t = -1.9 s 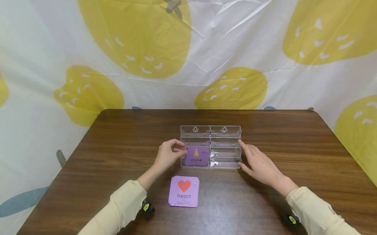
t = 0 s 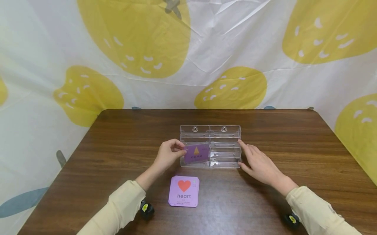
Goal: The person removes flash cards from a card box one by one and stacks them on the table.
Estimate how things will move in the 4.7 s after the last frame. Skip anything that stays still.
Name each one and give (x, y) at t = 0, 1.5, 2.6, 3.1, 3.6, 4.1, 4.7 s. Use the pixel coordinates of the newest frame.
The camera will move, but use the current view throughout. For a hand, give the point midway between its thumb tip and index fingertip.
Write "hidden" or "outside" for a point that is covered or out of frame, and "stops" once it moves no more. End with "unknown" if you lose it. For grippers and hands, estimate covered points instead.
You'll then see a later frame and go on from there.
purple cone flash card: (197, 153) (198, 157) (192, 173) (187, 172) (185, 179) (185, 186) (184, 190)
left hand: (187, 148) (188, 150) (183, 162) (177, 162) (175, 167) (176, 173) (176, 176)

